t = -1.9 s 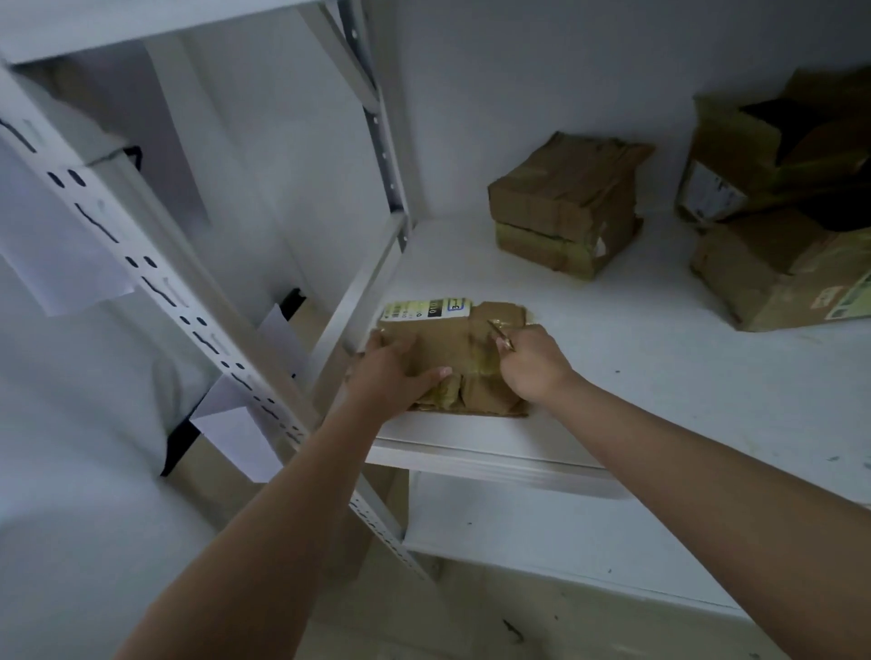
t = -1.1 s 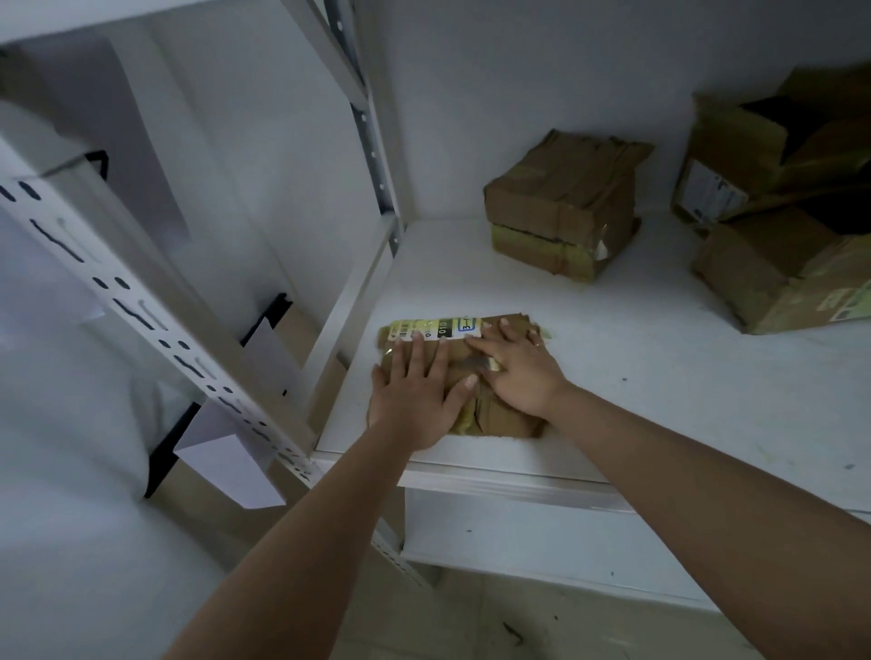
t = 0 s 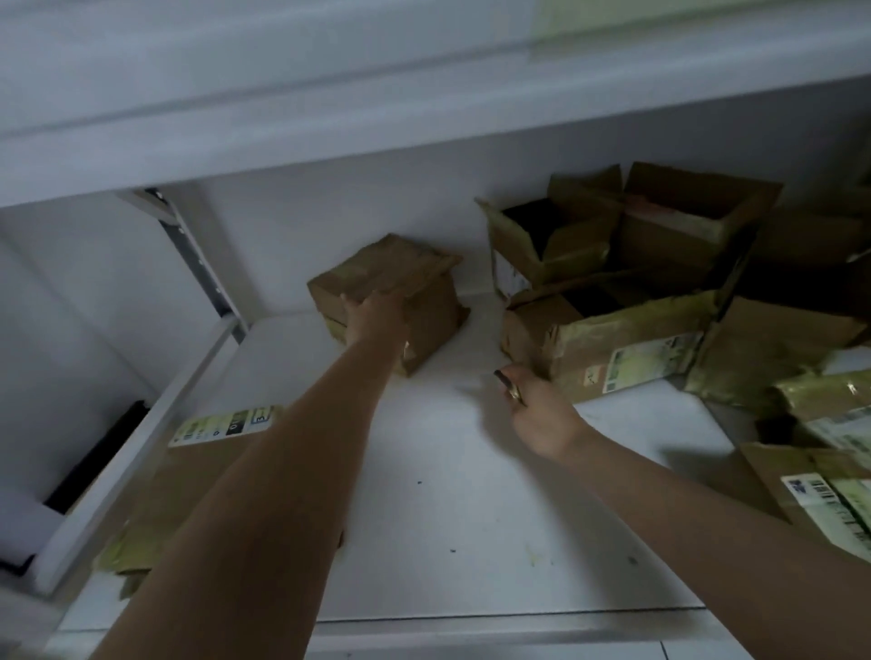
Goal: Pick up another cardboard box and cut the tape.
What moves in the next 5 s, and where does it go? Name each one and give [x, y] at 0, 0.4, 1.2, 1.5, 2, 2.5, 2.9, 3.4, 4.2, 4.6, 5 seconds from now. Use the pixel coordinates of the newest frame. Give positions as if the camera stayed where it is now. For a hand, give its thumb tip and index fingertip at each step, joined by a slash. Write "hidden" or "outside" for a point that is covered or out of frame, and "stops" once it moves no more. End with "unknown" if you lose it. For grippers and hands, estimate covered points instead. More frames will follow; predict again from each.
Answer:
plain worn cardboard box: [392, 297] [442, 282] [439, 299] [401, 290] [436, 386] [452, 419] [460, 430] [461, 437] [511, 540] [516, 517] [503, 504]
yellow utility knife: [510, 388] [508, 375] [511, 378] [507, 385] [564, 431] [629, 543] [581, 491] [560, 444] [594, 444] [655, 481] [656, 517]
left hand: [396, 331]/[398, 316] [410, 340]/[411, 339] [422, 319]/[411, 302] [393, 314]/[379, 311] [490, 407]/[437, 431] [421, 487]/[383, 389] [429, 471]/[414, 468] [437, 500]/[368, 431] [517, 642]/[407, 564] [568, 562]/[434, 518] [538, 525]/[503, 456]
right hand: [511, 394]/[498, 382] [501, 377]/[486, 380] [493, 370]/[491, 376] [490, 379]/[485, 393] [540, 419]/[533, 429] [582, 548]/[601, 582] [557, 495]/[541, 479] [557, 460]/[538, 412] [576, 458]/[580, 450] [634, 497]/[645, 506] [627, 517]/[642, 555]

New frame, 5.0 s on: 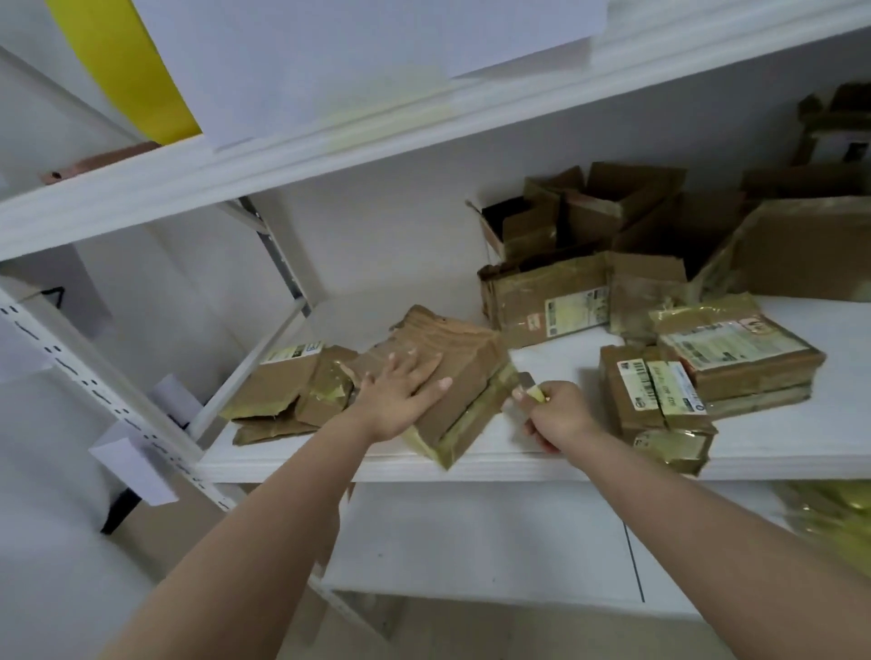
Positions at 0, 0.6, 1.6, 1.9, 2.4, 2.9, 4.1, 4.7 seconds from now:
yellow utility knife: [533, 391] [516, 370] [493, 385] [479, 409] [452, 442] [496, 441] [522, 384] [524, 407]
left hand: [446, 380]/[440, 353] [448, 385]/[443, 352] [444, 374]/[445, 353] [446, 374]/[445, 353] [447, 373]/[444, 353] [456, 404]/[447, 358] [430, 402]/[433, 355] [436, 399]/[440, 356]
right hand: [516, 391]/[522, 412] [524, 395]/[504, 396] [495, 410]/[486, 407] [484, 428]/[472, 433] [457, 461]/[444, 462] [501, 454]/[498, 452] [524, 385]/[526, 385] [540, 415]/[535, 408]

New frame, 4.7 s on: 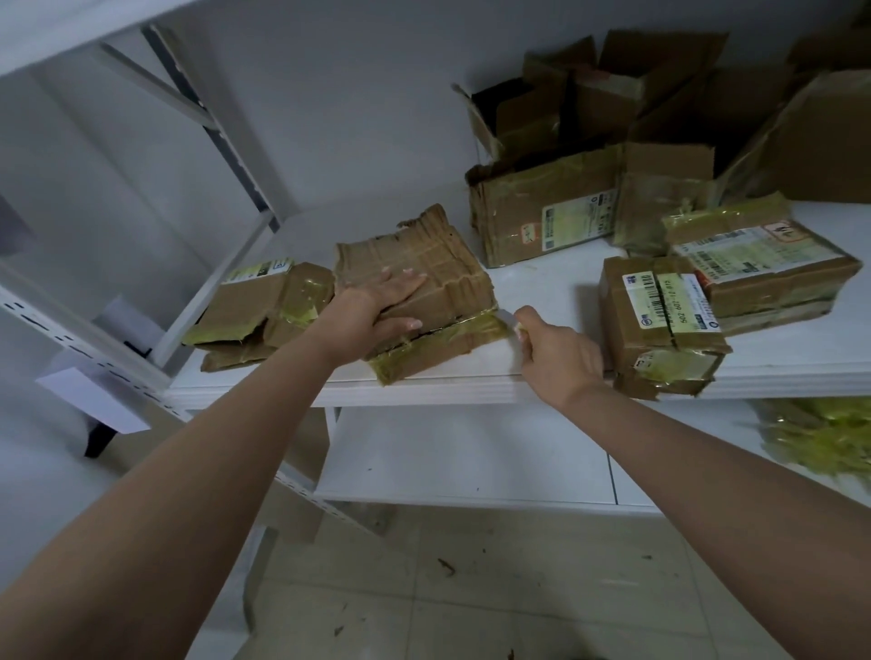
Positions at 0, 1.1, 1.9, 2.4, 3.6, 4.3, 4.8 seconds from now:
yellow utility knife: [514, 327] [494, 362] [515, 362] [498, 296] [453, 423] [462, 313] [500, 241]
left hand: [418, 320]/[422, 271] [459, 292]/[447, 263] [468, 317]/[449, 269] [409, 339]/[397, 288] [407, 323]/[405, 275] [410, 353]/[405, 300] [381, 278]/[348, 237]
right hand: [532, 335]/[527, 328] [495, 373]/[503, 366] [514, 374]/[521, 366] [478, 306]/[496, 282] [454, 411]/[445, 383] [463, 326]/[455, 270] [461, 231]/[498, 227]

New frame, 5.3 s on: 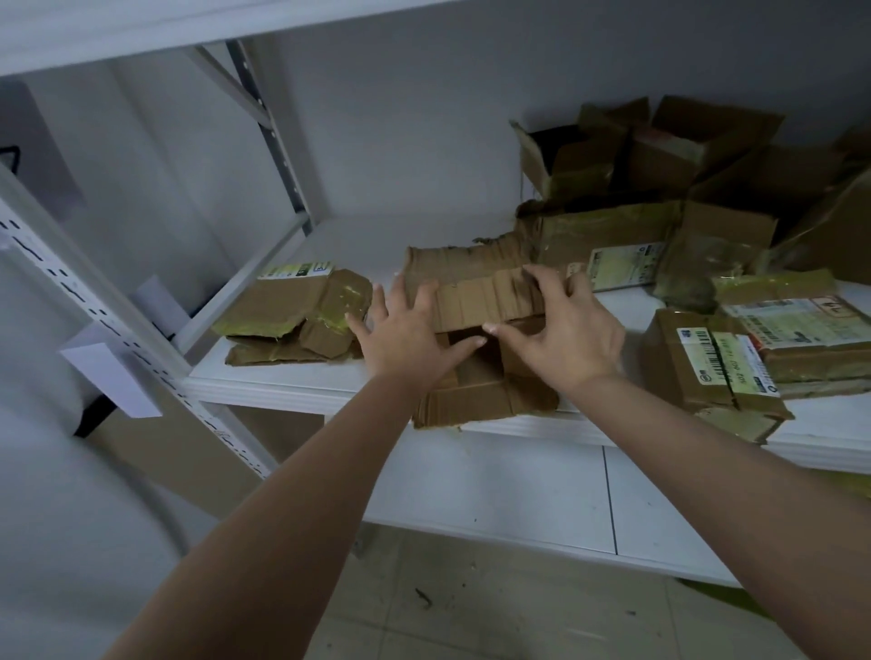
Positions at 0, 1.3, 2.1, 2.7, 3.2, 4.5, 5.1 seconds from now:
plain worn cardboard box: [476, 324] [446, 335] [453, 355] [448, 364] [451, 363] [461, 342] [382, 251]
yellow utility knife: hidden [551, 331] [498, 314] [465, 367] [469, 360] [550, 324] [475, 237]
left hand: [479, 336]/[431, 282] [363, 356]/[371, 356] [453, 342]/[430, 292] [456, 368]/[438, 325] [455, 368]/[437, 324] [439, 348]/[394, 309] [324, 262]/[286, 208]
right hand: [492, 319]/[532, 269] [536, 348]/[530, 342] [502, 322]/[497, 298] [463, 356]/[462, 322] [466, 356]/[463, 322] [541, 327]/[547, 332] [472, 247]/[487, 208]

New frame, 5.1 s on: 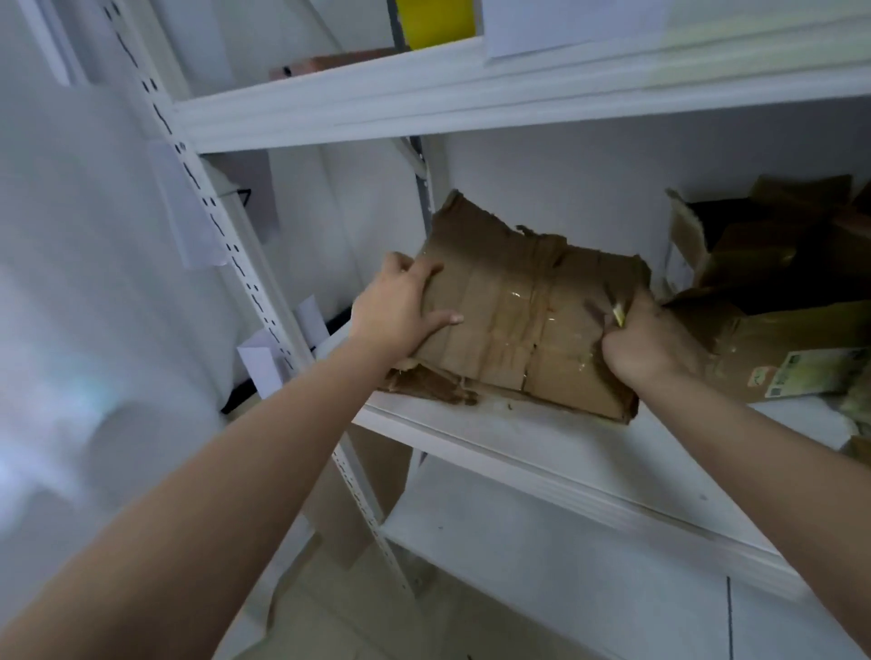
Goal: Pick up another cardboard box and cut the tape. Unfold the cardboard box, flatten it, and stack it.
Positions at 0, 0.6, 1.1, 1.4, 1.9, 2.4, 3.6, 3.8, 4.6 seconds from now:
plain worn cardboard box: [520, 313] [442, 336] [443, 352] [452, 356] [495, 365] [488, 362] [494, 363] [463, 353] [463, 353]
long cardboard box with yellow tape and label: [776, 347] [776, 347] [776, 347] [776, 347] [776, 347] [776, 347] [776, 347] [776, 347] [741, 346]
yellow utility knife: [616, 310] [494, 319] [491, 346] [501, 351] [548, 366] [502, 340] [671, 391] [691, 437] outside
left hand: [462, 314]/[438, 260] [384, 323]/[368, 295] [395, 347]/[386, 330] [406, 351]/[395, 330] [441, 360]/[431, 334] [478, 342]/[483, 303] [526, 344]/[525, 298] [638, 367]/[635, 307] [757, 356]/[717, 357]
right hand: [612, 320]/[634, 281] [483, 317]/[505, 297] [479, 346]/[497, 331] [489, 350]/[503, 336] [537, 368]/[556, 348] [493, 333]/[509, 305] [657, 382]/[657, 393] [717, 447]/[720, 440] outside

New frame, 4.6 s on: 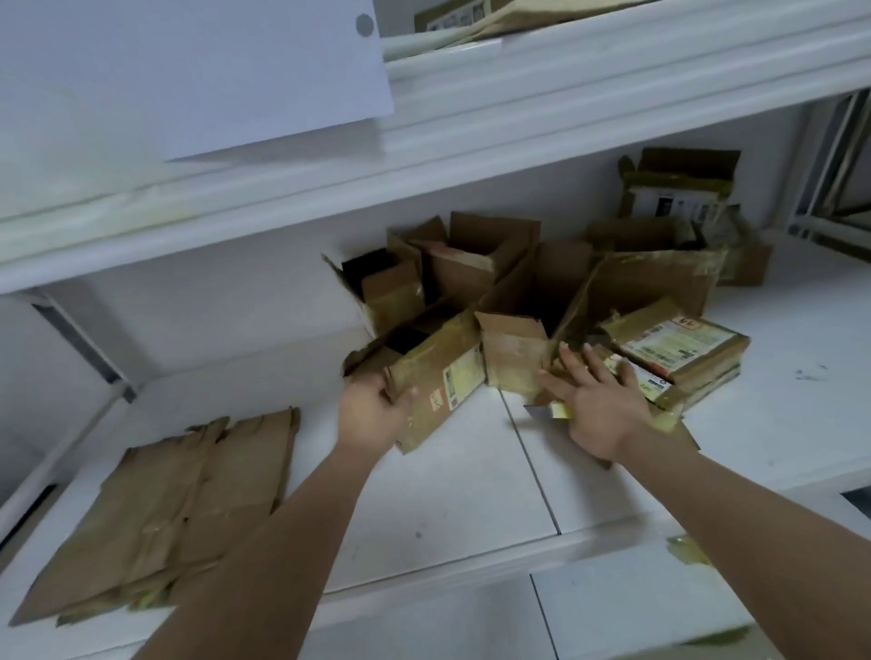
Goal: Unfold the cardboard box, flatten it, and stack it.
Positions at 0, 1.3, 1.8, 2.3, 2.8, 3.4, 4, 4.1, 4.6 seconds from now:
long cardboard box with yellow tape and label: [425, 367] [379, 444] [374, 443] [381, 449] [370, 454] [374, 448] [380, 440] [382, 446] [378, 447]
yellow utility knife: [553, 410] [560, 445] [539, 426] [491, 409] [464, 410] [418, 476] [426, 537] [430, 542] [408, 553]
small cardboard box with split white label: [637, 391] [615, 402] stops
left hand: [413, 387]/[390, 399] [314, 440]/[235, 395] [425, 445]/[402, 384] [411, 426]/[403, 387] [407, 430]/[400, 391] [400, 424]/[397, 390] [410, 438]/[402, 391] [402, 447]/[395, 396] [396, 440]/[391, 402]
right hand: [574, 410]/[538, 361] [547, 455]/[561, 464] [536, 433]/[535, 433] [497, 418]/[491, 430] [467, 417]/[463, 432] [423, 492]/[411, 506] [440, 544]/[430, 570] [435, 544]/[436, 566] [431, 586]/[428, 564]

